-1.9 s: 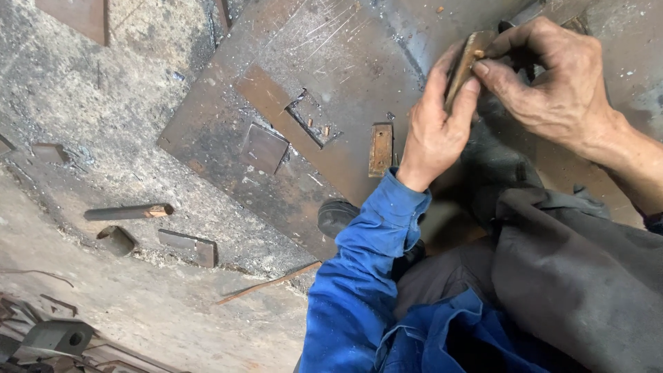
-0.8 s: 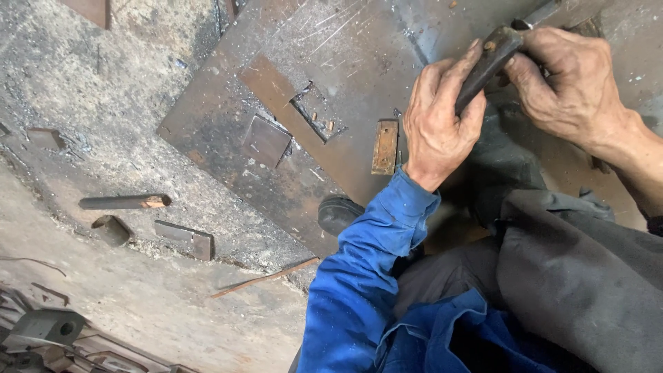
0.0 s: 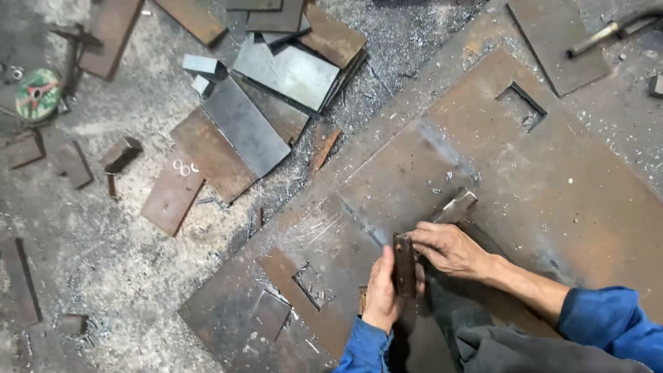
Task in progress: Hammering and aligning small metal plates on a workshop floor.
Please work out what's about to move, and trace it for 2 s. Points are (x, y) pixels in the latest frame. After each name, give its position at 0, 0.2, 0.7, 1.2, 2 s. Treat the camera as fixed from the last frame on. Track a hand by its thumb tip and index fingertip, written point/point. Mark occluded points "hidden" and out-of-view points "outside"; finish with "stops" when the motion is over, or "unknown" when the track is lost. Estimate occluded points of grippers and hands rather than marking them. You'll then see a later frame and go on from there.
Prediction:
rusty steel plate with pins: (405, 265) (400, 270) (414, 265) (419, 224) (407, 239)
left hand: (386, 247)/(413, 256) (389, 249)/(408, 256) (399, 243)/(419, 260) (404, 242)/(412, 234) (394, 243)/(408, 239)
right hand: (415, 247)/(404, 238) (411, 253)/(403, 243) (429, 251)/(423, 242) (433, 223)/(440, 222) (416, 240)/(418, 234)

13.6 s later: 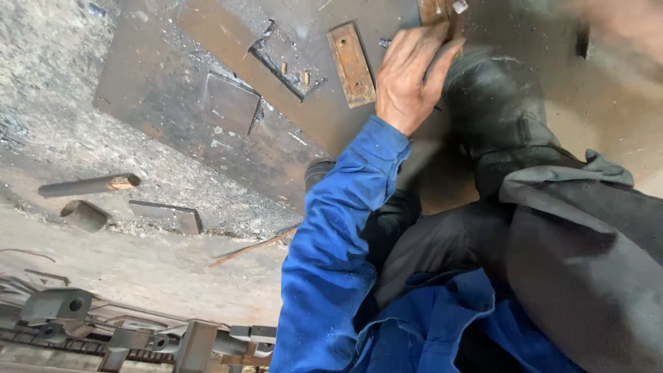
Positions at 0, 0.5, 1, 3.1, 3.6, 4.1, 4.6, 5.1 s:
rusty steel plate with pins: (435, 10) (435, 10) (435, 10) (435, 10) (435, 10) (435, 10) (435, 10) (440, 33)
short sledgehammer: hidden hidden (471, 24) hidden hidden outside outside hidden
small dark metal block: (457, 15) (427, 38) hidden (451, 41) (446, 48) (421, 80) (392, 99) (398, 68)
left hand: (453, 48)/(446, 28) (444, 46)/(431, 39) (452, 60)/(440, 45) (466, 51)/(452, 44) (459, 38)/(446, 25) (434, 67)/(430, 48) (412, 81)/(394, 70) (410, 83)/(390, 82)

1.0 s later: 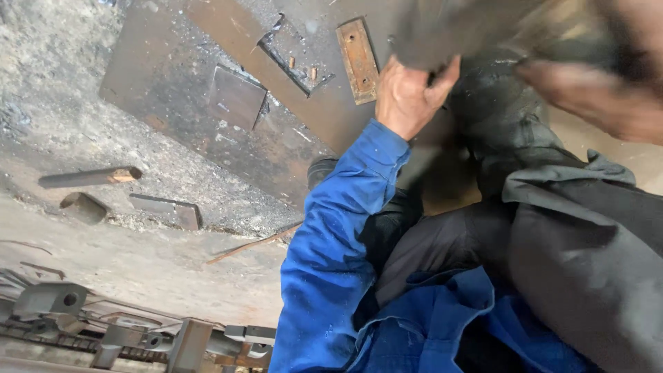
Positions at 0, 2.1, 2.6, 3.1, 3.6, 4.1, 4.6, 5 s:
rusty steel plate with pins: (445, 14) (445, 14) (445, 14) (445, 14) (445, 14) (448, 35) (450, 52) (452, 63)
short sledgehammer: (477, 26) hidden hidden outside outside hidden hidden hidden
small dark metal block: hidden (457, 42) (452, 48) (427, 80) (397, 99) (403, 68) (397, 53) (390, 57)
left hand: (458, 60)/(447, 45) (472, 52)/(459, 45) (466, 39)/(453, 26) (440, 68)/(437, 48) (418, 81)/(400, 70) (415, 83)/(395, 82) (410, 67)/(387, 55) (417, 76)/(396, 69)

